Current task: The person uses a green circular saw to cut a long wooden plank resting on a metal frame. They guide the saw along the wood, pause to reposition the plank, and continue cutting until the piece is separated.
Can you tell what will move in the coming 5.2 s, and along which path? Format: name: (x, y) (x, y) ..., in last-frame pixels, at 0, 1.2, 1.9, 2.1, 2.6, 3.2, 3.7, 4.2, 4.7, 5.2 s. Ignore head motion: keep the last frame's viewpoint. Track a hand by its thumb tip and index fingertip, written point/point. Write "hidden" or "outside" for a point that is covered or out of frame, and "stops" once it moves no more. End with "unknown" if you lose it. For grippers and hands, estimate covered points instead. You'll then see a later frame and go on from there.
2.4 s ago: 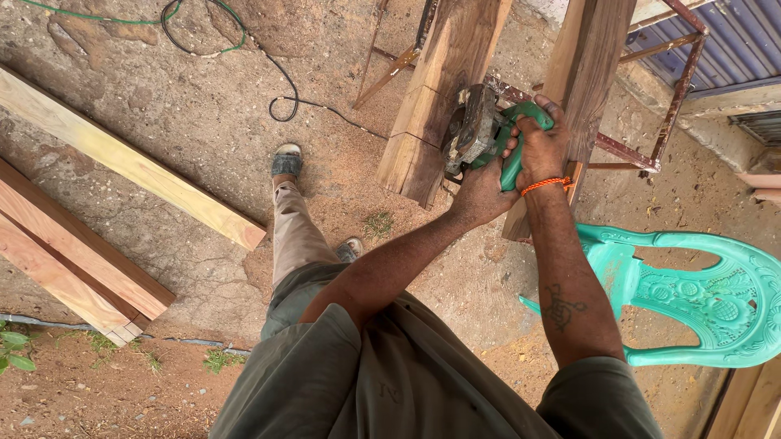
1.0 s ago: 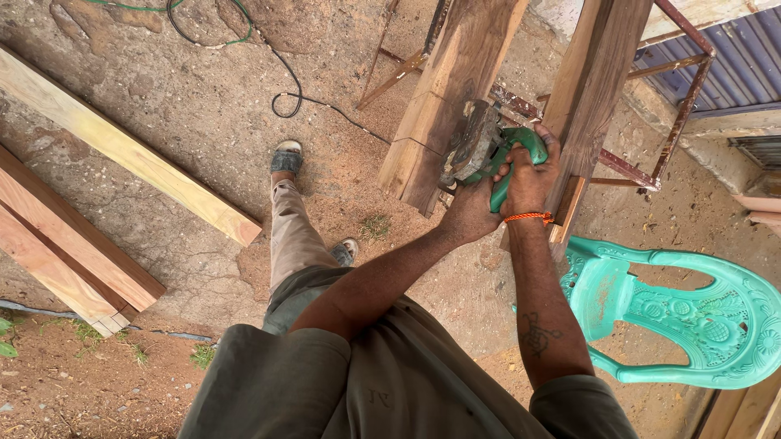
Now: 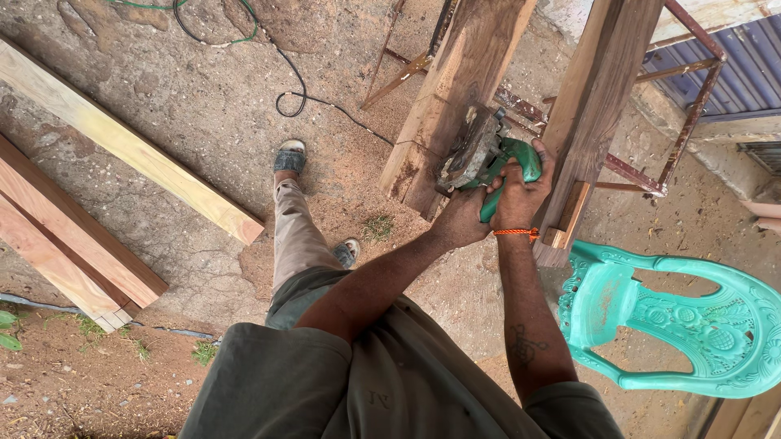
green circular saw: (488, 156) (513, 128) (497, 131) (495, 129) (493, 127) (492, 125) (490, 125) (489, 129) (485, 130) (482, 133)
left hand: (499, 225)/(488, 199) (551, 181)/(534, 161) (544, 183)/(522, 162) (543, 184)/(520, 163) (539, 184)/(519, 161) (542, 182)/(518, 163) (531, 184)/(510, 164) (525, 189)/(504, 168) (513, 196)/(496, 169) (510, 202)/(492, 176)
right hand: (510, 165)/(532, 141) (547, 106)/(560, 88) (534, 102)/(539, 93) (533, 103)/(536, 97) (531, 105)/(542, 90) (530, 103)/(543, 87) (526, 106)/(540, 90) (523, 115)/(541, 97) (516, 122)/(534, 103) (513, 131)/(532, 107)

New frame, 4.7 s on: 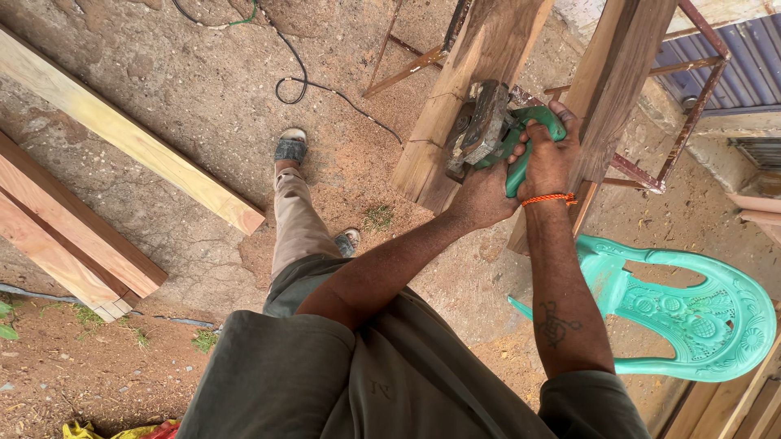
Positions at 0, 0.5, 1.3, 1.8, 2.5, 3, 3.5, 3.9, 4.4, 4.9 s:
green circular saw: (498, 130) (494, 133) (494, 135) (496, 137) (498, 135) (501, 132) (570, 128) (678, 130) (691, 96) (728, 131)
long dark wooden plank with saw cuts: (476, 71) (476, 71) (476, 71) (476, 71) (476, 71) (476, 71) (476, 71) (476, 71) (459, 56) (479, 69)
left hand: (522, 198)/(506, 171) (518, 205)/(501, 177) (509, 209)/(495, 175) (503, 211)/(493, 183) (501, 215)/(492, 186) (496, 215)/(487, 189) (565, 204)/(550, 178) (567, 201)/(568, 180) (416, 178)/(387, 167) (441, 195)/(411, 160)
right hand: (531, 124)/(549, 105) (527, 133)/(548, 110) (519, 143)/(543, 119) (519, 150)/(543, 126) (517, 151)/(541, 128) (514, 152)/(539, 130) (571, 127)/(583, 112) (669, 128)/(685, 113) (660, 87)/(686, 70) (474, 177)/(472, 172)

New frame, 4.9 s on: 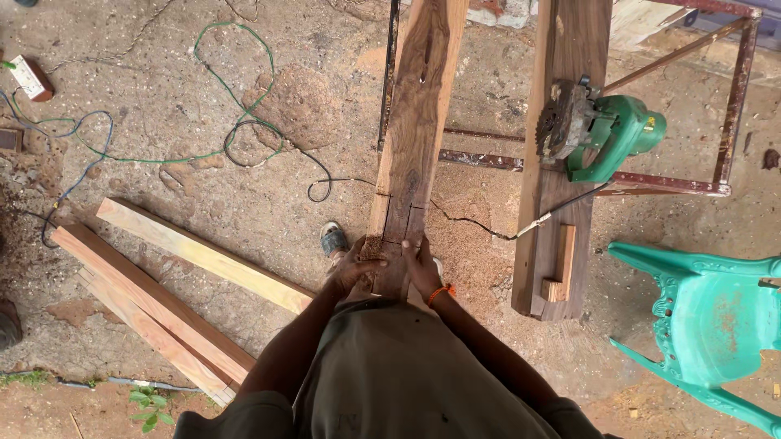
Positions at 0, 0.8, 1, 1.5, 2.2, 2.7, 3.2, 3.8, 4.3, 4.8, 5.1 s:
green circular saw: (594, 128) (594, 128) (594, 128) (594, 128) (594, 128) (594, 139) (418, 254) (394, 233) (393, 229) (391, 223) (392, 221)
long dark wooden plank with saw cuts: (417, 128) (420, 134) (429, 147) (425, 142) (417, 142) (443, 152) (418, 154) stops
left hand: (385, 265)/(364, 236) (381, 262)/(364, 233) (398, 272)/(380, 244) (434, 270)/(391, 235) (402, 263)/(366, 234) (410, 259)/(393, 237) (487, 323)/(478, 276) (484, 258)/(467, 239) (490, 256)/(470, 238) (486, 250)/(467, 227) (488, 248)/(469, 229)
right hand: (409, 241)/(426, 229) (415, 246)/(401, 246) (416, 271)/(419, 251) (450, 256)/(433, 256) (582, 163)/(618, 151) (609, 121)/(635, 92) (492, 234)/(516, 208) (460, 194)/(473, 171) (460, 190)/(474, 167) (458, 183)/(473, 161) (460, 180)/(475, 159)

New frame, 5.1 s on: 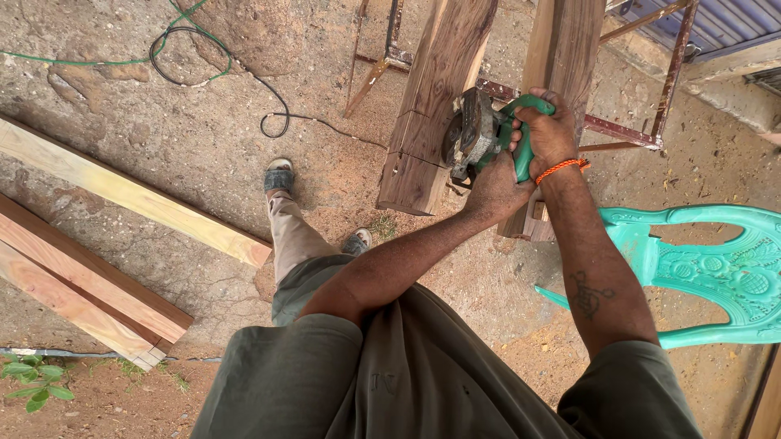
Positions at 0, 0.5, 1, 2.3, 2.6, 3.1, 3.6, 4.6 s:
left hand: (539, 181)/(512, 164) (526, 187)/(504, 163) (520, 194)/(499, 168) (513, 199)/(495, 173) (512, 199)/(494, 176) (507, 204)/(489, 179) stops
right hand: (518, 110)/(531, 89) (514, 113)/(529, 93) (511, 119)/(527, 99) (509, 128)/(526, 106) (510, 132)/(527, 107) (507, 138)/(525, 113) stops

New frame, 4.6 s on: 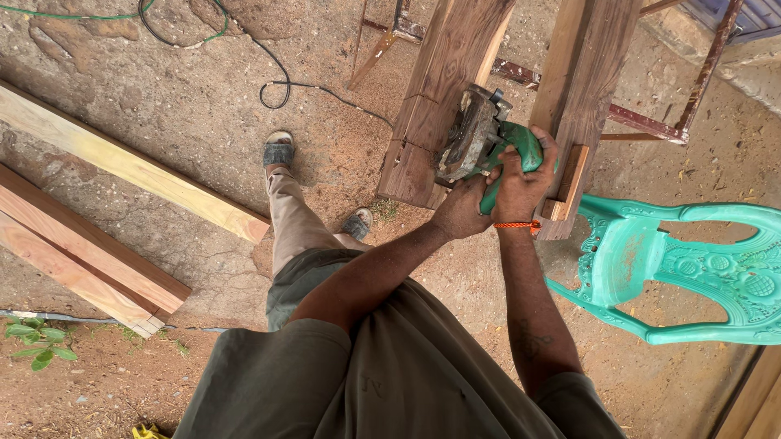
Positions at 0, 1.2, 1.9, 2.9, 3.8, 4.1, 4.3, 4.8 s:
green circular saw: (487, 140) (483, 128) (485, 124) (488, 122) (480, 118) (478, 117) (475, 117) (473, 123)
left hand: (501, 219)/(490, 186) (534, 184)/(513, 163) (535, 185)/(515, 163) (534, 180)/(515, 162) (520, 184)/(501, 160) (513, 185)/(494, 159) (508, 185)/(490, 161) (501, 192)/(486, 164)
right hand: (508, 151)/(531, 129) (520, 101)/(534, 81) (521, 98)/(537, 78) (522, 96)/(537, 76) (512, 101)/(530, 80) (511, 104)/(528, 82) (508, 105)/(526, 82) (501, 114)/(520, 92)

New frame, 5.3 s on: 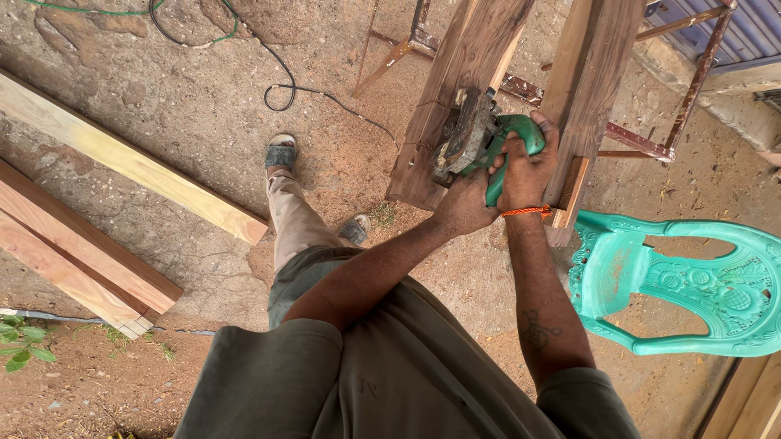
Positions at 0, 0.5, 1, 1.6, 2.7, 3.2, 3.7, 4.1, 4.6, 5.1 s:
green circular saw: (483, 138) (483, 140) (490, 144) (485, 143) (490, 148) (519, 133) (632, 157) (667, 54) (644, 37) (657, 43)
long dark wooden plank with saw cuts: (461, 78) (461, 78) (461, 78) (461, 78) (461, 78) (461, 78) (461, 78) (459, 31) (449, 25) (455, 24)
left hand: (506, 206)/(490, 178) (499, 209)/(484, 178) (494, 212)/(479, 177) (486, 213)/(474, 180) (493, 209)/(477, 182) (542, 185)/(528, 169) (582, 211)/(589, 180) (437, 177)/(402, 161) (430, 167)/(396, 155) (430, 134)/(394, 101)
right hand: (511, 140)/(531, 115) (507, 143)/(529, 117) (504, 145)/(526, 123) (499, 148)/(522, 126) (498, 147)/(522, 124) (548, 107)/(561, 93) (659, 149)/(680, 138) (673, 49)/(703, 24) (653, 37)/(710, 7) (477, 187)/(477, 170)

